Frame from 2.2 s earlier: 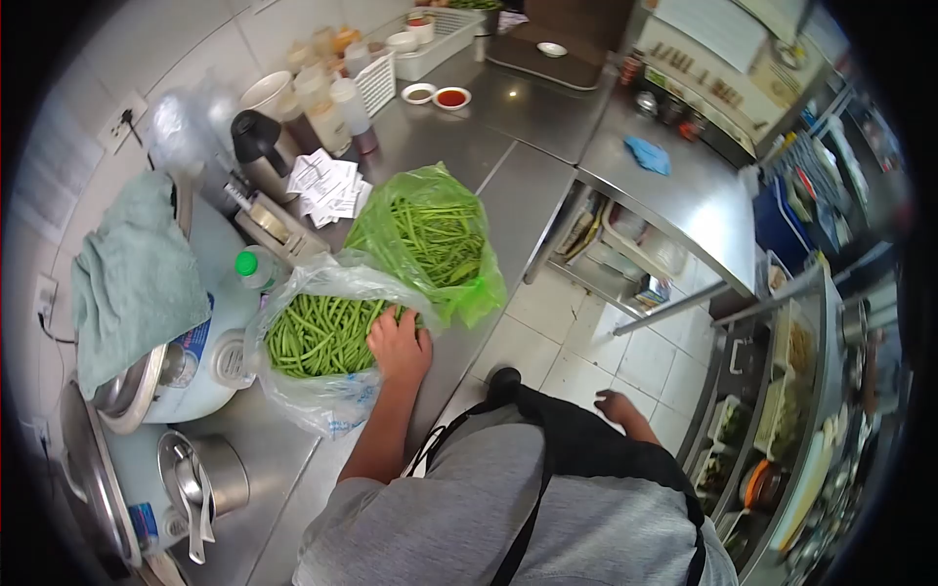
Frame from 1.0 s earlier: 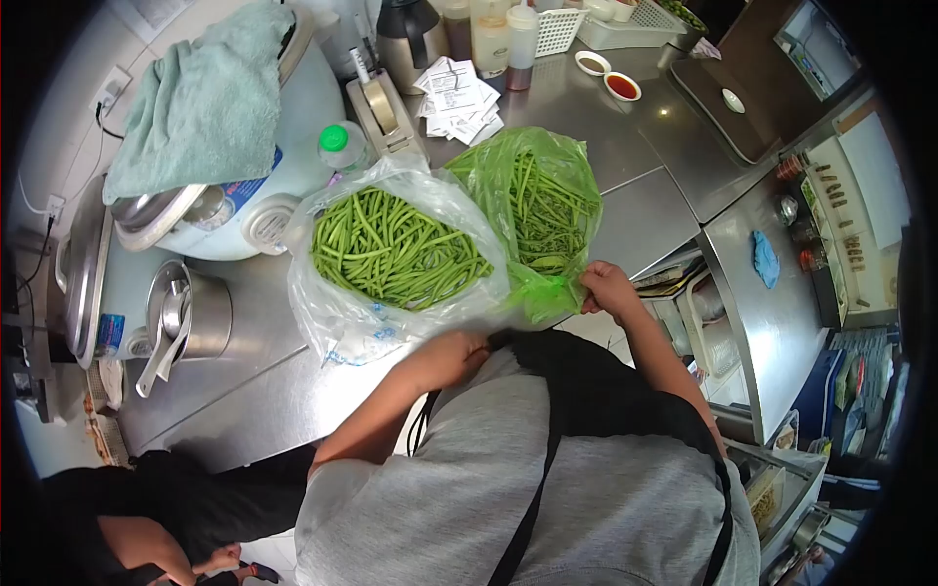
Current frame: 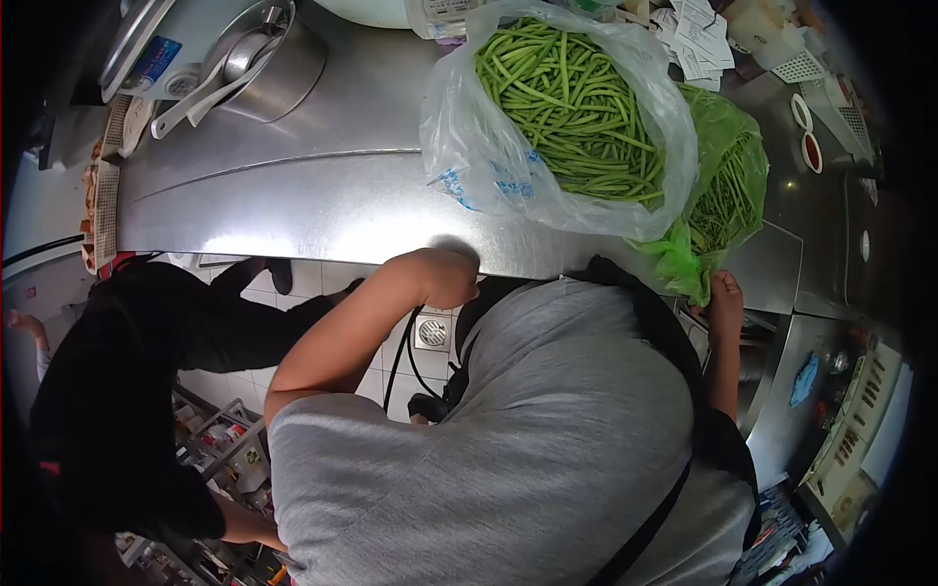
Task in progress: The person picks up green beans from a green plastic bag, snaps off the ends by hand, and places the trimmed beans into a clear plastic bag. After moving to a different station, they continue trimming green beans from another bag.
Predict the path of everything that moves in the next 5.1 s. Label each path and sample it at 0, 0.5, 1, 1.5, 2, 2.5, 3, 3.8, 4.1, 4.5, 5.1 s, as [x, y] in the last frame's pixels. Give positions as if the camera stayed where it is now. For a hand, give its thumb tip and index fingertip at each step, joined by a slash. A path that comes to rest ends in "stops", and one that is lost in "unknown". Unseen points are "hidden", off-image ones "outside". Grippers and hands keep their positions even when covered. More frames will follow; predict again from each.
green plastic bag of beans: [715, 188] [714, 195] [725, 207] [705, 217] [707, 217] [702, 222] [690, 219] [700, 223] stops
green bean: hidden hidden hidden hidden hidden hidden hidden hidden hidden [728, 276] [747, 284]
left hand: [476, 291]/[460, 295] [613, 272]/[615, 265] [678, 222]/[687, 209] [675, 256]/[682, 256] [682, 229]/[684, 195] [711, 249]/[736, 215] [714, 250]/[743, 223] [716, 251]/[724, 239] [731, 262]/[730, 256] [739, 270]/[741, 266] [763, 294]/[762, 293]
right hand: [711, 274]/[708, 279] [713, 281]/[709, 285] [749, 309]/[744, 314] [736, 261]/[748, 260] [758, 290]/[759, 291] [754, 305]/[753, 300] [737, 306]/[737, 303] [746, 307]/[758, 300] [705, 291]/[716, 275] [710, 287]/[722, 272] [735, 288]/[742, 278]

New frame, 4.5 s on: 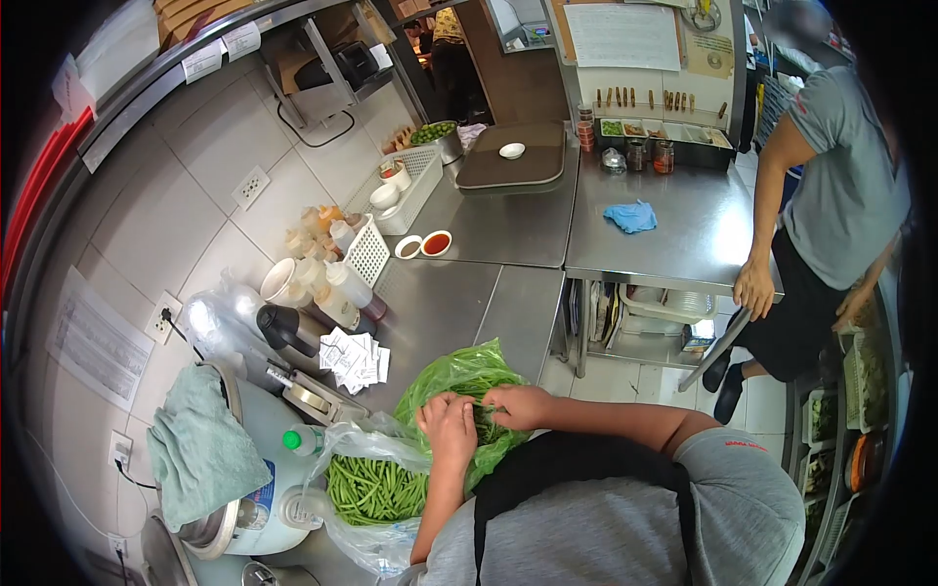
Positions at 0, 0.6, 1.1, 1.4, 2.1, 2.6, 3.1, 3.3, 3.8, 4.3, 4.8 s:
green bean: [482, 406] [475, 403] [468, 406] [461, 403] [465, 405] [461, 403] [472, 414] [473, 415] [484, 407] [460, 407] [369, 450]
left hand: [468, 407]/[469, 401] [468, 404]/[476, 394] [457, 404]/[464, 392] [443, 404]/[450, 392] [459, 407]/[466, 395] [452, 407]/[468, 404] [468, 417]/[475, 422] [468, 418]/[473, 423] [483, 414]/[487, 415] [442, 418]/[452, 410] [371, 457]/[370, 447]
right hand: [494, 417]/[488, 402] [485, 406]/[484, 393] [486, 415]/[491, 412] [491, 411]/[494, 412] [485, 405]/[487, 409] [479, 390]/[484, 388] [483, 411]/[487, 409] [486, 414]/[493, 411] [488, 401]/[497, 403] [482, 402]/[487, 400] [493, 390]/[492, 385]

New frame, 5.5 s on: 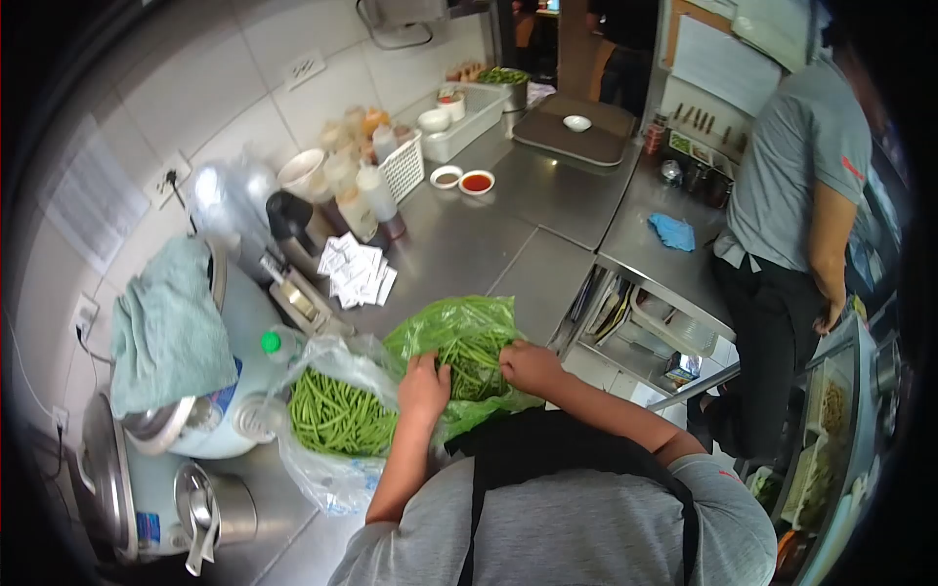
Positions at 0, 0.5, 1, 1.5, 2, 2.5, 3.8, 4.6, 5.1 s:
green bean: hidden hidden [478, 371] [468, 366] [463, 379] [465, 387] [445, 366] [457, 378] [440, 362]
left hand: [442, 364]/[433, 352] [465, 382]/[459, 376] [467, 379]/[463, 374] [468, 377]/[461, 376] [464, 375]/[462, 375] [467, 373]/[459, 374] [433, 359]/[431, 359] [472, 379]/[469, 379] [433, 363]/[433, 364]
right hand: [505, 364]/[510, 363] [489, 374]/[484, 356] [496, 378]/[503, 377] [476, 360]/[477, 367] [470, 390]/[479, 404] [478, 438]/[490, 443] [475, 376]/[471, 384] [469, 382]/[477, 378] [473, 364]/[478, 358]

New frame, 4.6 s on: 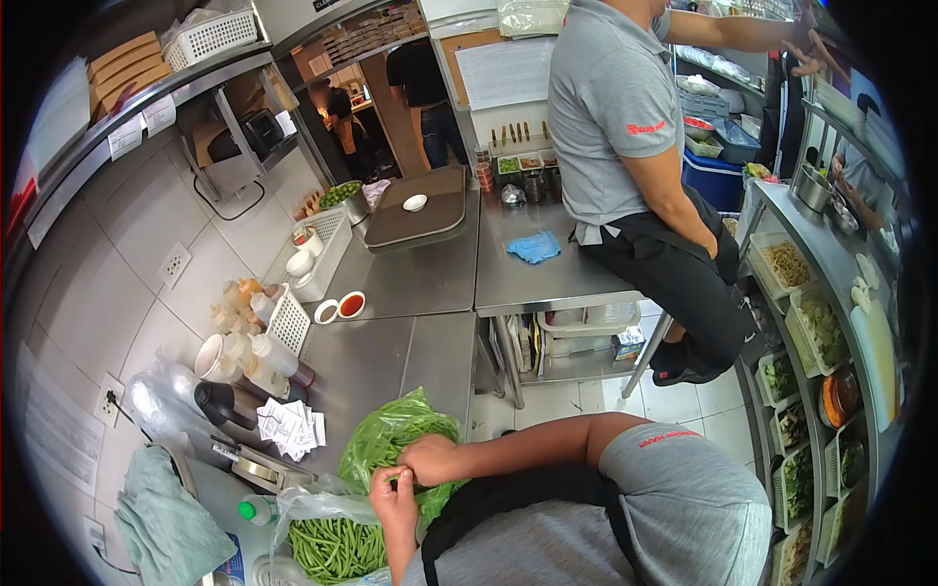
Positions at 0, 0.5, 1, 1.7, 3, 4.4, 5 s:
green bean: [396, 475] [371, 469] [366, 477] [306, 522] hidden hidden hidden
green bean: hidden hidden hidden hidden [385, 465] [420, 459] [395, 464]
left hand: [404, 470]/[402, 472] [364, 473]/[366, 473] [357, 473]/[363, 475] [298, 519]/[310, 525] [379, 484]/[374, 474] [419, 473]/[417, 476] [389, 469]/[388, 468]
right hand: [410, 474]/[416, 467] [398, 459]/[402, 452] [390, 472]/[394, 469] [407, 447]/[405, 440] [401, 459]/[401, 453] [403, 437]/[411, 436] [405, 470]/[414, 473]

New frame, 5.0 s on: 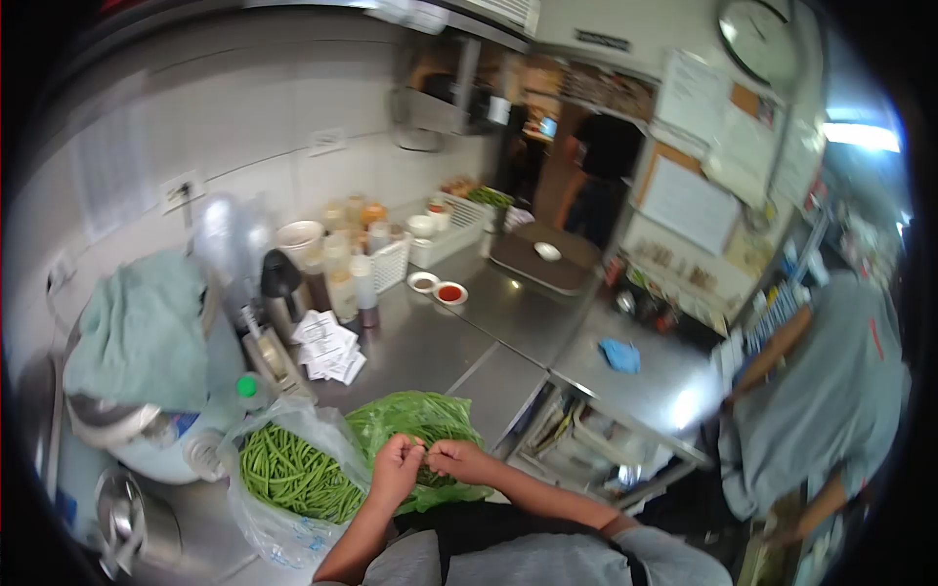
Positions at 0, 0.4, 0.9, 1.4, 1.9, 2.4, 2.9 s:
green bean: [425, 448] [428, 449] [422, 455] [258, 451] hidden hidden hidden
left hand: [419, 449]/[418, 448] [428, 454]/[428, 451] [423, 462]/[425, 459] [268, 457]/[270, 450] [343, 445]/[341, 434] [429, 451]/[432, 440] [442, 457]/[439, 455]
right hand: [429, 459]/[431, 465] [443, 459]/[445, 461] [442, 442]/[445, 446] [454, 426]/[453, 426] [456, 452]/[460, 452] [454, 450]/[460, 448] [463, 433]/[466, 437]

